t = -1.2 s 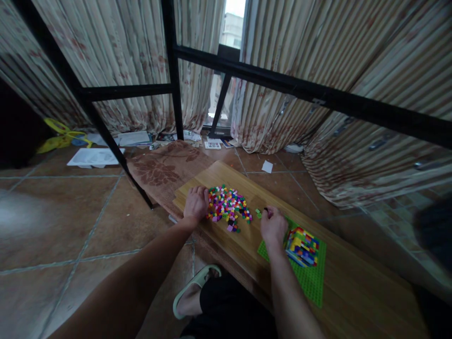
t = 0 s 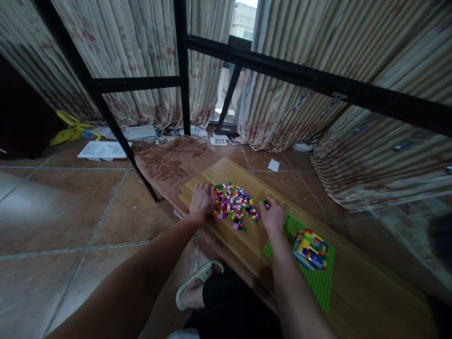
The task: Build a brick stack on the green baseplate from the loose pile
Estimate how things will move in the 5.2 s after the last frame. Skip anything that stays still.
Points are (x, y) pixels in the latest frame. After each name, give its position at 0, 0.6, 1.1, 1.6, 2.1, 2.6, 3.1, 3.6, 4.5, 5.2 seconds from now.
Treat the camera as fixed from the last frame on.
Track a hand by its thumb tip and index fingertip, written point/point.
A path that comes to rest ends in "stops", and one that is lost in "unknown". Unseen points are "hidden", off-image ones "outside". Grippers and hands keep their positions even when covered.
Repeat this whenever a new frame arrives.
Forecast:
black brick: hidden (246, 211) (264, 207) (259, 207) stops
right hand: (263, 203)/(266, 199) (244, 210)/(243, 209) (265, 209)/(265, 206) (245, 224)/(243, 220) (236, 228)/(234, 231) (235, 224)/(233, 221) (231, 217)/(230, 215) (228, 212)/(228, 211) (233, 212)/(232, 208) (230, 210)/(228, 207)

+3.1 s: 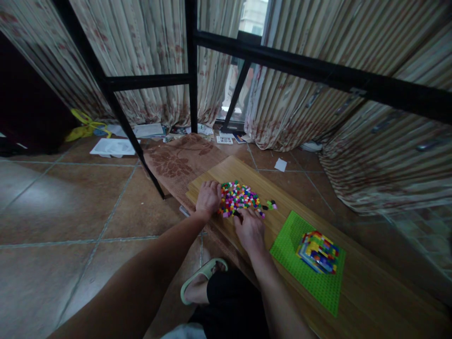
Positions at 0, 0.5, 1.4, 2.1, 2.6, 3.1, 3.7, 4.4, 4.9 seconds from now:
right hand: (238, 216)/(237, 213) (234, 210)/(234, 210) (239, 210)/(238, 207) (236, 208)/(234, 205) (281, 211)/(279, 210) (278, 215)/(277, 210) (272, 217)/(267, 210) (242, 228)/(238, 227) (226, 221)/(223, 215)

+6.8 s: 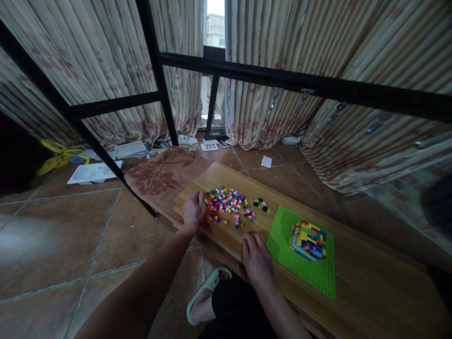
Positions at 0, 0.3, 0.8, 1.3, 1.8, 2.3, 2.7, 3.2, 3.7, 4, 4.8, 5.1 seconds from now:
left hand: (202, 194)/(205, 199) (203, 194)/(206, 199) (206, 194)/(207, 195) (215, 198)/(214, 191) (213, 197)/(213, 191) (206, 194)/(206, 188) stops
right hand: (246, 240)/(240, 238) (261, 220)/(257, 220) (247, 210)/(248, 200) (225, 200)/(228, 191) (234, 194)/(232, 189) (242, 205)/(240, 197) (231, 197)/(228, 197) (226, 206)/(223, 205) (246, 203)/(244, 203) (258, 210)/(261, 203) (251, 192)/(249, 190) (226, 187)/(224, 183)

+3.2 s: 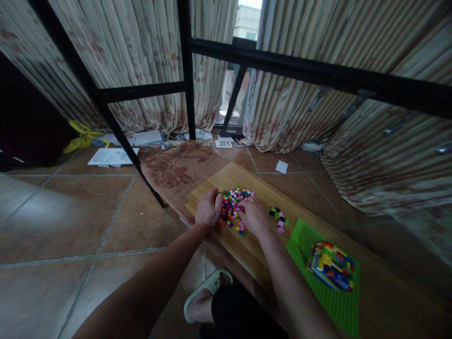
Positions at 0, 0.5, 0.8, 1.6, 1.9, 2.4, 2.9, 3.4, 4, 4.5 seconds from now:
right hand: (239, 209)/(236, 208) (263, 210)/(259, 210) (275, 219)/(278, 212) (268, 199)/(265, 196) (241, 190)/(239, 185) (239, 200)/(234, 194) (246, 200)/(242, 194) (232, 188)/(226, 187) (219, 223)/(229, 201) (230, 228)/(251, 210)

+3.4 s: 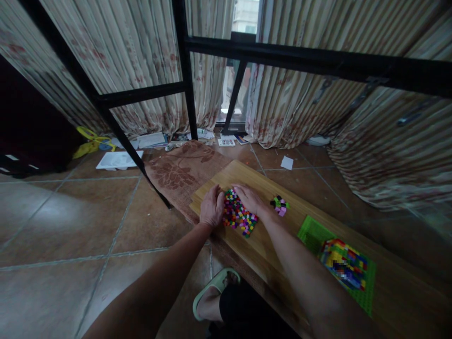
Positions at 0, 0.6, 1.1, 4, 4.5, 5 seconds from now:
right hand: (236, 187)/(229, 186) (224, 223)/(233, 200) (235, 228)/(256, 209) unknown

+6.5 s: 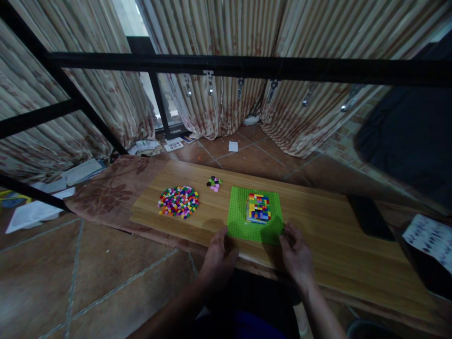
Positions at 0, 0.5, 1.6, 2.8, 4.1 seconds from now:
left hand: (234, 251)/(230, 230) (231, 250)/(227, 227) (227, 251)/(225, 228) (181, 225)/(185, 221) (180, 218)/(182, 215)
right hand: (281, 235)/(286, 224) (281, 242)/(286, 233) (278, 246)/(283, 238) (281, 254)/(286, 249) (279, 256)/(282, 249)

